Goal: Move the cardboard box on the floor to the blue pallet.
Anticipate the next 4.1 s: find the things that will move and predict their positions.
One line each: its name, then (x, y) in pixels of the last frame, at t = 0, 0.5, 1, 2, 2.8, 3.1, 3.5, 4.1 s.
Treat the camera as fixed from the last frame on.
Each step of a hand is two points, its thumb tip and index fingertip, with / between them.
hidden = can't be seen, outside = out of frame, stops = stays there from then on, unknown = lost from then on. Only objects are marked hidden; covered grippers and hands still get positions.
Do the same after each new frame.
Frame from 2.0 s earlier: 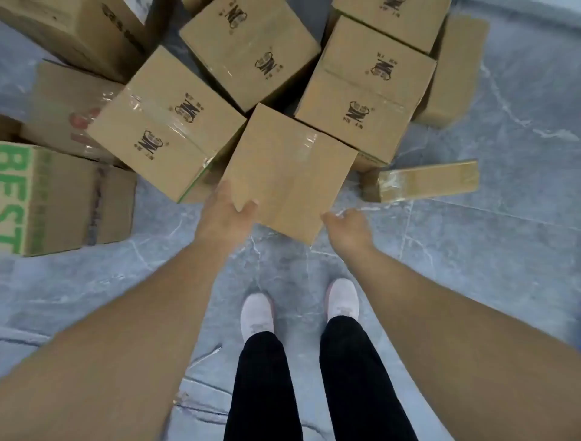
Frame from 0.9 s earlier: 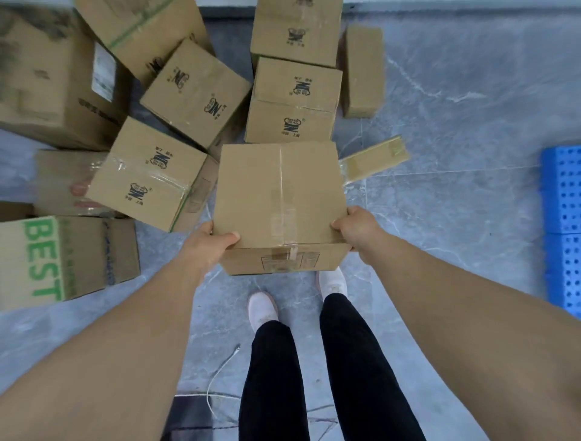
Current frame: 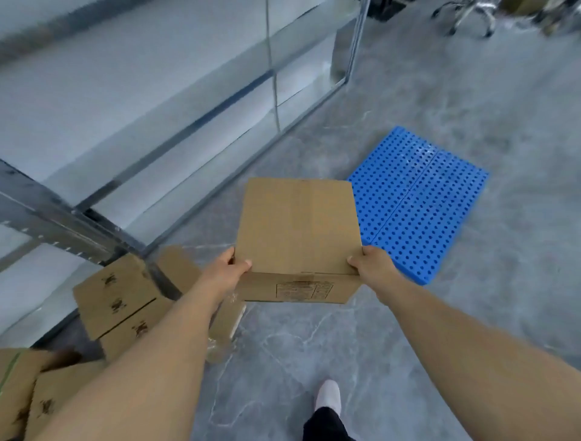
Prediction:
plain brown cardboard box: (299, 236) (374, 181) (384, 176) (369, 196) stops
left hand: (250, 259)/(242, 247) (329, 172)/(332, 165) (347, 172)/(350, 165) (341, 192)/(343, 186) (340, 191)/(341, 186) (340, 186)/(334, 177) (337, 181)/(327, 172) (266, 195)/(251, 196)
right hand: (351, 257)/(347, 259) (419, 191)/(416, 193) (408, 193)/(409, 192) (383, 212)/(384, 212) (380, 212)/(382, 214) (382, 211)/(386, 213) (366, 191)/(377, 191) (309, 180)/(313, 186)

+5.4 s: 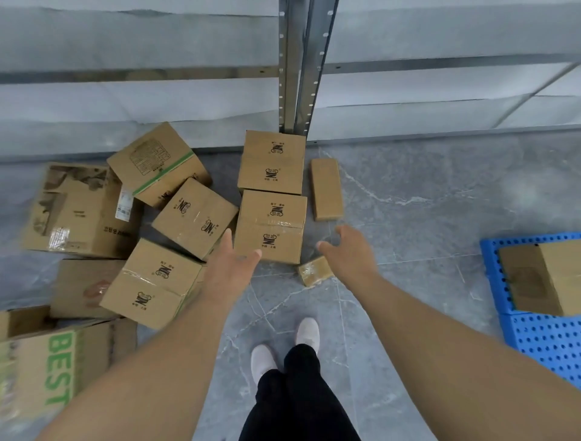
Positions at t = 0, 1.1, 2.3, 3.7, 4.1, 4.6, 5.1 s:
cardboard box with black logos: (153, 284) (153, 284) (145, 290) outside outside outside outside
left hand: (256, 248)/(224, 226) (146, 322)/(121, 320) (136, 342)/(120, 336) outside outside outside outside
right hand: (321, 240)/(335, 228) (185, 275)/(193, 266) (189, 278)/(193, 274) outside outside outside outside

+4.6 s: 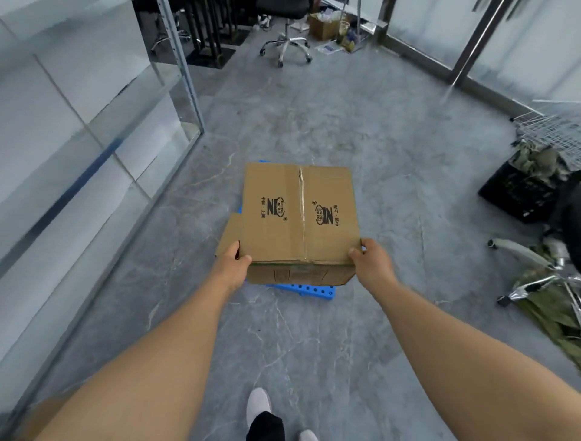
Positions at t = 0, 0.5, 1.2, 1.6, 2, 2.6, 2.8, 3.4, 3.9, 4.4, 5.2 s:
cardboard box with black logos: (300, 221) (320, 216) (309, 244) (306, 247) (302, 251) (301, 250) stops
left hand: (247, 255)/(243, 243) (280, 236)/(280, 227) (281, 256)/(277, 245) (279, 258)/(275, 248) (277, 261)/(273, 250) (272, 261)/(276, 249) (272, 260)/(276, 249) (269, 255)/(262, 241) (238, 264)/(222, 256) (122, 352)/(95, 358) outside
right hand: (354, 247)/(355, 240) (357, 243)/(359, 238) (332, 261)/(332, 259) (326, 265)/(326, 264) (323, 267)/(323, 266) (322, 267)/(322, 265) (322, 267)/(323, 266) (308, 259)/(314, 254) (269, 254)/(279, 250) (165, 305)/(180, 292) outside

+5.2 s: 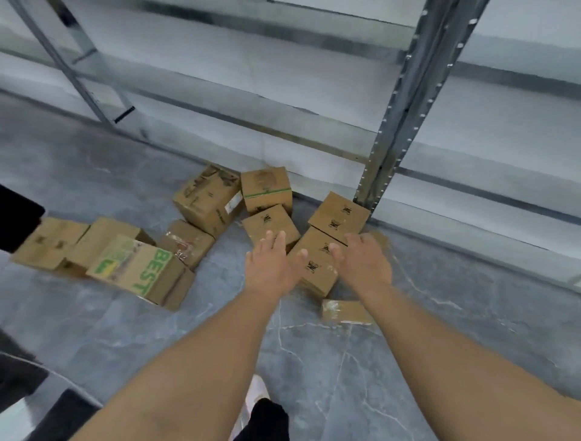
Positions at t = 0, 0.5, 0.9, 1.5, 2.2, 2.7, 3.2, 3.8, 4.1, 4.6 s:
cardboard box with black logos: (315, 262) (315, 262) (315, 262) (315, 262) (317, 260) (306, 268) (308, 251) (382, 234) (456, 262) outside
left hand: (303, 248)/(279, 228) (229, 218)/(209, 204) (275, 207)/(257, 195) (299, 230)/(289, 219) (295, 259)/(283, 257) (293, 268)/(285, 270) (291, 251)/(289, 241) (346, 217)/(348, 207) (405, 230)/(411, 227) outside
right hand: (332, 240)/(347, 236) (257, 211)/(270, 210) (302, 199)/(311, 203) (332, 232)/(340, 236) (341, 251)/(349, 245) (334, 274)/(339, 274) (338, 255)/(343, 258) (403, 259)/(409, 266) (475, 309)/(484, 318) outside

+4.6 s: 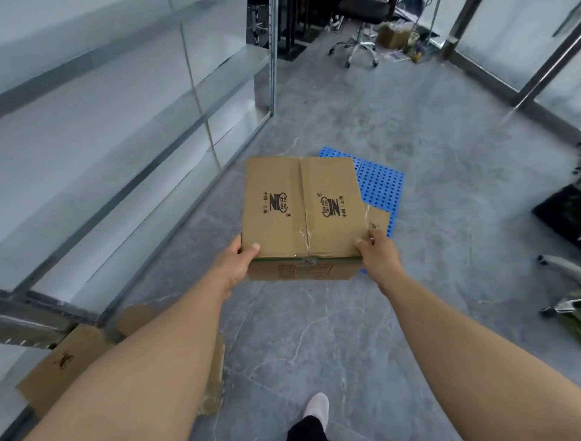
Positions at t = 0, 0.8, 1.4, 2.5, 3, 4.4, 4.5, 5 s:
cardboard box with black logos: (305, 215) (416, 124) (416, 104) (385, 171) (382, 180) stops
left hand: (256, 244)/(254, 234) (366, 142)/(360, 140) (375, 128)/(374, 128) (355, 186)/(353, 184) (352, 193)/(346, 189) (358, 209)/(351, 199) (361, 203)/(353, 192) (351, 172)/(336, 163)
right hand: (360, 238)/(362, 232) (452, 155)/(453, 154) (441, 137)/(440, 137) (395, 199)/(396, 197) (390, 207)/(391, 204) (383, 213)/(387, 218) (383, 208)/(389, 210) (372, 174)/(379, 171)

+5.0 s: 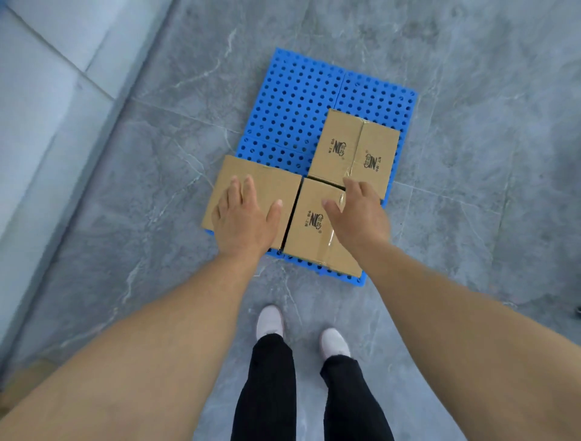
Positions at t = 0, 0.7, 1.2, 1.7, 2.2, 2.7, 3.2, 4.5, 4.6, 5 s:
left hand: (275, 199)/(242, 171) outside unknown
right hand: (326, 195)/(346, 177) (45, 368)/(62, 243) unknown

